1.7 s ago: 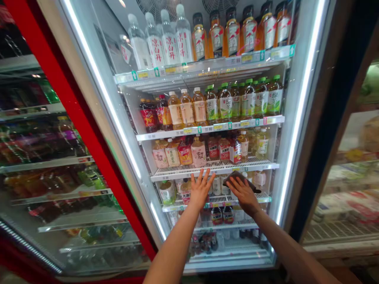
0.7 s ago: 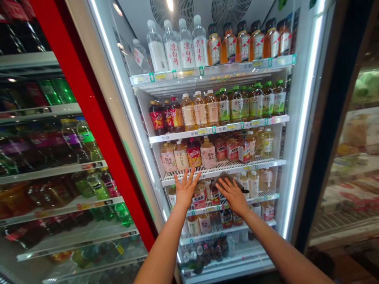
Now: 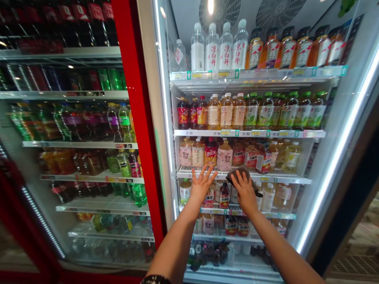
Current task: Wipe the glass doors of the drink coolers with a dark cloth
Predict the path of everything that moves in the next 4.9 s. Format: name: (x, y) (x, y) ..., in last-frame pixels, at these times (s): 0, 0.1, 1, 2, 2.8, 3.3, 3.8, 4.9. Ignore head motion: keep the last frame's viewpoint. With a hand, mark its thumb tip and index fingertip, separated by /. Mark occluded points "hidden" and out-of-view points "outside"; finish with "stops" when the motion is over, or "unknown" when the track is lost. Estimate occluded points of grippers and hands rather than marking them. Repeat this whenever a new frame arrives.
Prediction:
dark cloth: (240, 176) (235, 174) (229, 184) (202, 184) (182, 192) (179, 192) (170, 192) (206, 197)
left hand: (206, 186)/(218, 172) (206, 186)/(218, 172) (188, 198)/(195, 180) (164, 200)/(167, 184) (167, 199)/(168, 184) (156, 204)/(164, 192) (150, 225)/(160, 207) (174, 219)/(181, 204)
right hand: (242, 191)/(232, 176) (236, 189)/(227, 172) (227, 195)/(217, 186) (201, 195)/(189, 185) (179, 199)/(170, 194) (176, 199)/(167, 194) (170, 201)/(161, 196) (203, 204)/(194, 195)

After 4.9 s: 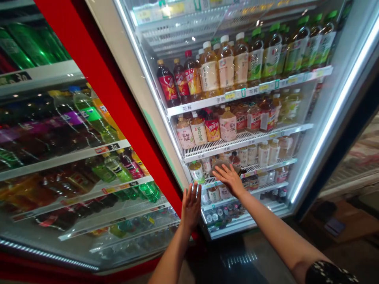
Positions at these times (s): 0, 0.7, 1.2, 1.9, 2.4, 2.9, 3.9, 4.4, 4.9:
dark cloth: (222, 171) (232, 163) (248, 161) (261, 165) (269, 166) (280, 159) (307, 146) (315, 144) (316, 154)
left hand: (199, 203)/(201, 187) (214, 187)/(224, 176) (227, 182)/(238, 173) (242, 181)/(252, 172) (254, 173)/(264, 166) (252, 169)/(264, 164) (249, 167)/(265, 162) stops
right hand: (221, 179)/(211, 174) (232, 174)/(225, 164) (249, 169)/(251, 153) (261, 170)/(269, 156) (272, 169)/(280, 156) (281, 164)/(286, 151) (308, 149)/(314, 138) (314, 148)/(324, 135) (316, 151)/(328, 141)

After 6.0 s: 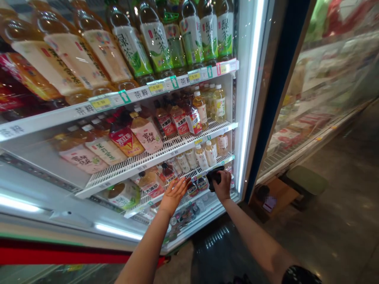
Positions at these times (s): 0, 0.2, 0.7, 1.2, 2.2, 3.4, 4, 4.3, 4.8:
dark cloth: (214, 177) (220, 178) (207, 182) (195, 189) (166, 216) (110, 248) (109, 256) (106, 251) (120, 251)
left hand: (180, 192)/(191, 184) (182, 194)/(193, 185) (169, 212)/(179, 199) (159, 221)/(170, 205) (115, 253)/(128, 234) outside/(82, 267) outside/(84, 267) outside/(82, 276) outside
right hand: (218, 177)/(219, 173) (221, 177)/(223, 172) (208, 181)/(209, 175) (197, 189)/(197, 182) (170, 215)/(171, 208) (118, 247)/(117, 237) (112, 259)/(106, 257) (105, 263)/(95, 259) (110, 267)/(100, 272)

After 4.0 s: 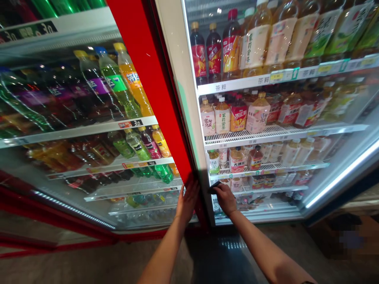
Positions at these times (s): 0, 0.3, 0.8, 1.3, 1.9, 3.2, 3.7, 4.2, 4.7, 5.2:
dark cloth: (214, 188) (210, 185) (215, 190) (221, 191) (217, 193) (252, 180) (264, 177) (275, 174) (284, 168) (292, 169)
left hand: (192, 200)/(200, 186) (192, 206)/(198, 192) (190, 211)/(196, 194) (193, 203)/(198, 187) (199, 198)/(204, 191) (240, 187)/(241, 185) (250, 182)/(252, 178) (250, 183)/(256, 179) (249, 183)/(257, 182) (249, 181)/(257, 178)
right hand: (217, 190)/(211, 188) (210, 191)/(203, 186) (209, 197)/(202, 196) (214, 201)/(207, 203) (213, 200)/(207, 200) (251, 182)/(247, 179) (263, 181)/(263, 178) (275, 178)/(271, 176) (283, 173)/(279, 167) (289, 173)/(292, 165)

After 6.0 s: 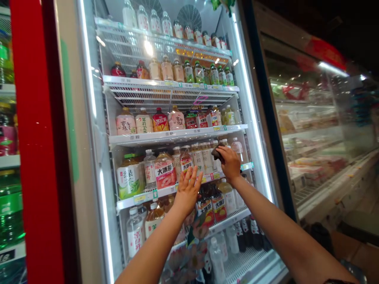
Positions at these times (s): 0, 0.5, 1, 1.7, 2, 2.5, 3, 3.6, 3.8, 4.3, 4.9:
dark cloth: (220, 153) (225, 151) (239, 147) (251, 151) (262, 151) (264, 152) (269, 158) (270, 161) (255, 162) (251, 168) (247, 161)
right hand: (223, 159)/(215, 149) (226, 160)/(222, 147) (240, 156)/(239, 142) (249, 157)/(251, 146) (260, 157)/(263, 145) (262, 157)/(265, 146) (266, 161)/(269, 151) (268, 166)/(270, 156) (254, 169)/(254, 157) (250, 174)/(248, 163) (245, 170)/(246, 157)

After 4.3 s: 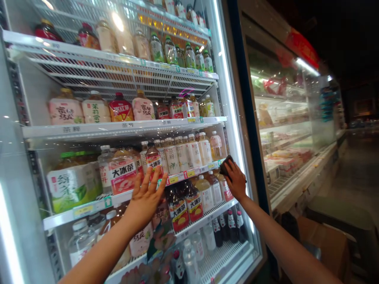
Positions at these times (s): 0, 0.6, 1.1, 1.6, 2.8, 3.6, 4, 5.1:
dark cloth: (226, 166) (222, 159) (201, 160) (188, 164) (167, 170) (155, 185) (123, 210) (83, 211)
left hand: (164, 197)/(166, 175) (166, 197)/(168, 174) (166, 198)/(168, 175) (165, 202)/(169, 176) (117, 242)/(125, 199) (97, 266)/(103, 222) (74, 276)/(69, 233) outside/(37, 278)
right hand: (225, 172)/(224, 160) (220, 168)/(221, 154) (201, 172)/(199, 157) (190, 177)/(186, 161) (167, 186)/(159, 168) (154, 194)/(144, 178) (129, 221)/(107, 215) (88, 232)/(62, 222)

